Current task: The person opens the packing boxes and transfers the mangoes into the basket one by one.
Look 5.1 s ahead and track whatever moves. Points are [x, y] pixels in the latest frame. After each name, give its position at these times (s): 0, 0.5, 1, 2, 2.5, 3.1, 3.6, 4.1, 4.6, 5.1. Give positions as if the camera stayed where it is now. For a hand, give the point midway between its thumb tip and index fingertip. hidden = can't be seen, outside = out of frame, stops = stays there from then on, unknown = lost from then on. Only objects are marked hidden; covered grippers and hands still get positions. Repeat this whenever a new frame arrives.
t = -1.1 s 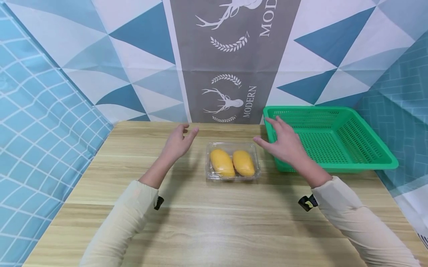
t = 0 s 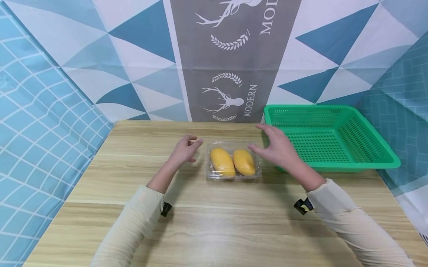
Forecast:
left hand: [195, 139] [198, 143] [201, 148] [203, 153] stops
right hand: [250, 136] [243, 139] [236, 146] [215, 161] [209, 166] [208, 170] [210, 170] stops

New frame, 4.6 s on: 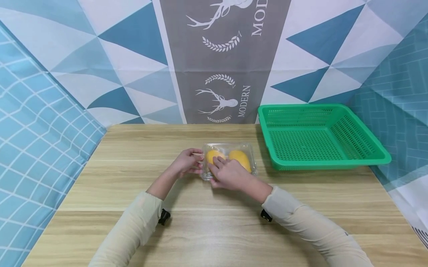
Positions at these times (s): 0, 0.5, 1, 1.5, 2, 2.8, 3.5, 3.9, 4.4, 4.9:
right hand: [206, 172] [207, 172] [207, 172] [212, 176] [235, 173] [242, 171] [243, 171] [243, 172] [243, 171] [245, 158]

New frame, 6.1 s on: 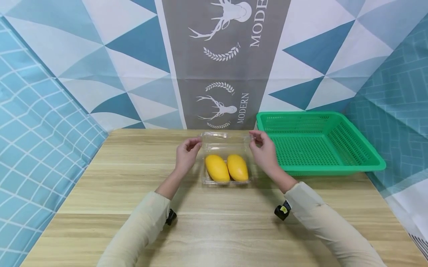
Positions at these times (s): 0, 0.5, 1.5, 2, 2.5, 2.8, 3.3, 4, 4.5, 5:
right hand: [248, 136] [247, 132] [246, 126] [246, 124] [246, 124] [246, 124] [246, 126] [245, 128] [245, 132] [244, 136]

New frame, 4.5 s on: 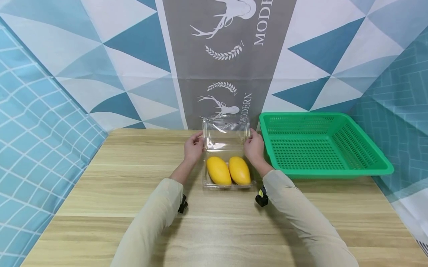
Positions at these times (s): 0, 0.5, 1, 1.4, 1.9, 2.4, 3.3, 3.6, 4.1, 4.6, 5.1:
left hand: [199, 136] [200, 137] [200, 138] [200, 139] [201, 140] [201, 141] [200, 146] [200, 149] [202, 155] stops
right hand: [247, 133] [246, 138] [246, 139] [246, 140] [246, 140] [246, 140] [245, 142] [243, 143] [241, 151] [238, 157] [232, 161]

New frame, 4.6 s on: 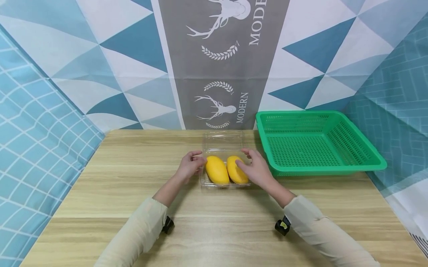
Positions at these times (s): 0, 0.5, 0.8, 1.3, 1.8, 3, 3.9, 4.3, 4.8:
yellow mango: [237, 170] [237, 170] [236, 170] [235, 169] [235, 169] [233, 168] [234, 166] [235, 162] [235, 160]
right hand: [235, 156] [230, 160] [228, 161] [228, 164] [229, 165] [225, 164] [226, 162] [227, 159] [228, 156]

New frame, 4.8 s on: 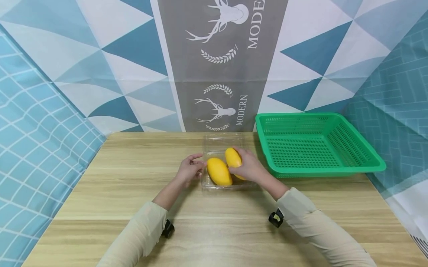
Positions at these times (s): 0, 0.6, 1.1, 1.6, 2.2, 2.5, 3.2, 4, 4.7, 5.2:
yellow mango: [235, 162] [236, 159] [236, 156] [235, 153] [239, 151] [240, 151] [244, 148] [251, 144] [256, 142] [260, 140]
right hand: [227, 158] [228, 155] [229, 153] [228, 150] [232, 148] [233, 148] [238, 145] [245, 141] [250, 140] [255, 137]

